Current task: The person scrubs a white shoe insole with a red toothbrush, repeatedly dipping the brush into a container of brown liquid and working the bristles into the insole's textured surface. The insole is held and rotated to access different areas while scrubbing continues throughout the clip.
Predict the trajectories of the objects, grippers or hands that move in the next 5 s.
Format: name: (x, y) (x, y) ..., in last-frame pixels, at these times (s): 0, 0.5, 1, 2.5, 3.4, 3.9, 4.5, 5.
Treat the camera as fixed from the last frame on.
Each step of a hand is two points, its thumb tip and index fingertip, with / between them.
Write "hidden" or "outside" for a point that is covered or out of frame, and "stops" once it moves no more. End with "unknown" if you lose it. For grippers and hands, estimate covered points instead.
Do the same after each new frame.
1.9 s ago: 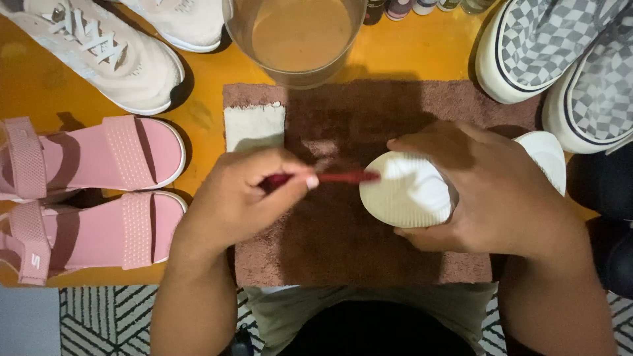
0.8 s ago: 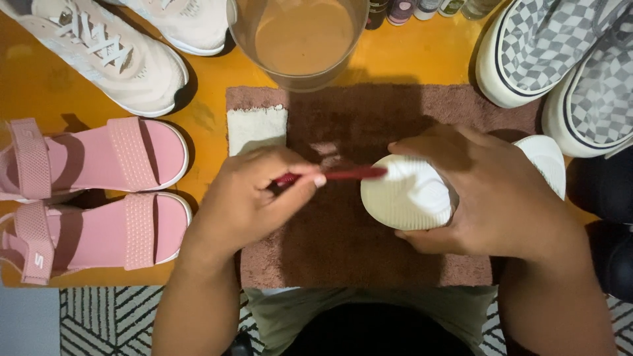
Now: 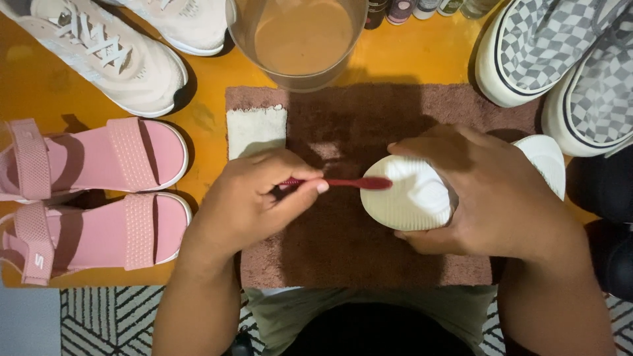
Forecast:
red toothbrush: (334, 183) (331, 164) (333, 171) (337, 174) (330, 169) (338, 191) (324, 174) (325, 171)
white ribbed insole: (409, 192) (409, 192) (408, 192) (409, 193) (409, 194) (409, 193) (394, 189) (391, 187)
left hand: (324, 189)/(317, 179) (317, 171)/(310, 168) (322, 180)/(315, 172) (324, 182)/(319, 172) (316, 175)/(311, 167) (322, 189)/(320, 188) (309, 179)/(304, 173) (312, 177)/(300, 174)
right hand: (402, 241)/(393, 149) (405, 240)/(393, 150) (404, 238)/(393, 150) (402, 240)/(392, 150) (411, 239)/(396, 152) (407, 243)/(394, 151) (395, 237)/(381, 136) (388, 243)/(377, 143)

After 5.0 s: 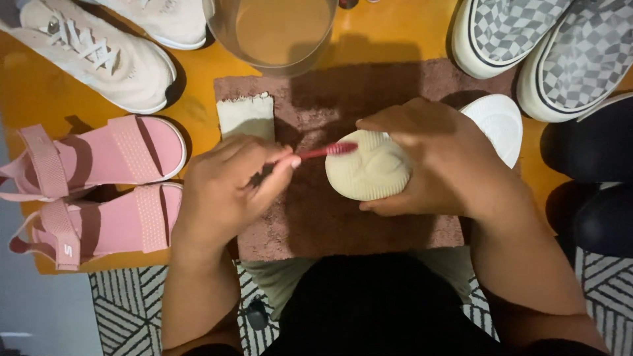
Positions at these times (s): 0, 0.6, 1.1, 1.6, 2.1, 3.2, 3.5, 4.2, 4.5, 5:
red toothbrush: (307, 155) (302, 157) (307, 173) (304, 174) (295, 159) (305, 171) (309, 174) (297, 160) (296, 161) (309, 177)
left hand: (296, 162)/(285, 159) (293, 166)/(280, 164) (298, 178)/(282, 177) (295, 184)/(281, 180) (283, 166)/(265, 172) (293, 174)/(278, 177) (299, 181)/(283, 178) (283, 170)/(272, 169) (283, 172)/(272, 173) (296, 183)/(283, 182)

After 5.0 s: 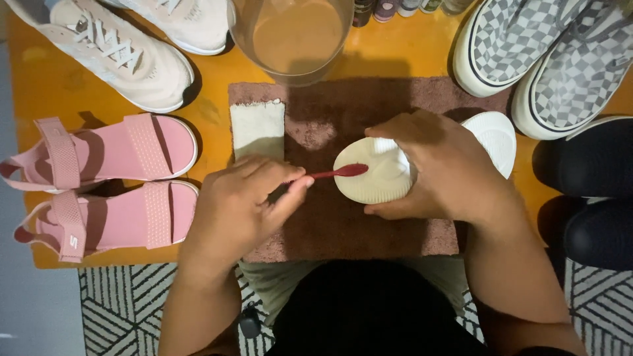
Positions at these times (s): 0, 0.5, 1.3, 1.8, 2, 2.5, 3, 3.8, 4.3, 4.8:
red toothbrush: (319, 175) (309, 159) (318, 164) (326, 178) (315, 159) (325, 178) (317, 170) (324, 179) (312, 160) (327, 181)
left hand: (307, 181)/(295, 179) (298, 166)/(285, 168) (308, 173)/(295, 172) (316, 183)/(301, 181) (304, 165)/(287, 170) (313, 183)/(301, 180) (308, 179)/(296, 177) (311, 186)/(298, 181) (301, 166)/(287, 169) (315, 184)/(301, 182)

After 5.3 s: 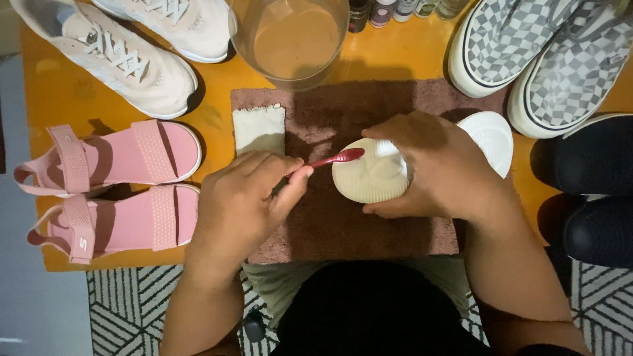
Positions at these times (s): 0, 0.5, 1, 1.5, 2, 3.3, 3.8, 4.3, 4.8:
red toothbrush: (318, 164) (321, 174) (321, 170) (315, 162) (326, 179) (321, 174) stops
left hand: (305, 169)/(295, 168) (309, 181)/(297, 178) (310, 179)/(299, 175) (304, 168)/(294, 170) (315, 183)/(302, 181) stops

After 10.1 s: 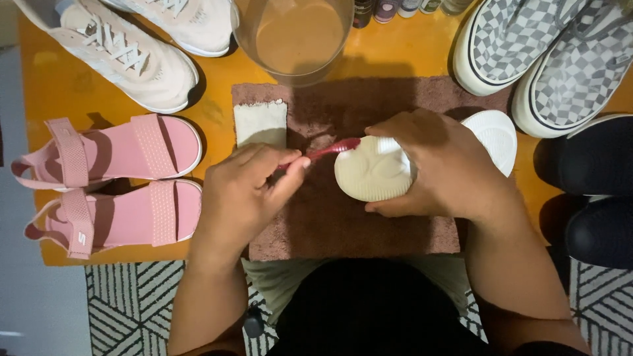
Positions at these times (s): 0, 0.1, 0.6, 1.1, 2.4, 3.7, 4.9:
red toothbrush: (315, 155) (322, 171) (316, 158) (319, 172) (314, 167) (309, 164) (315, 184)
left hand: (304, 162)/(294, 159) (312, 178)/(305, 173) (303, 164)/(296, 163) (310, 181)/(304, 176) (303, 179)/(301, 175) (299, 175)/(295, 169) (305, 191)/(300, 183)

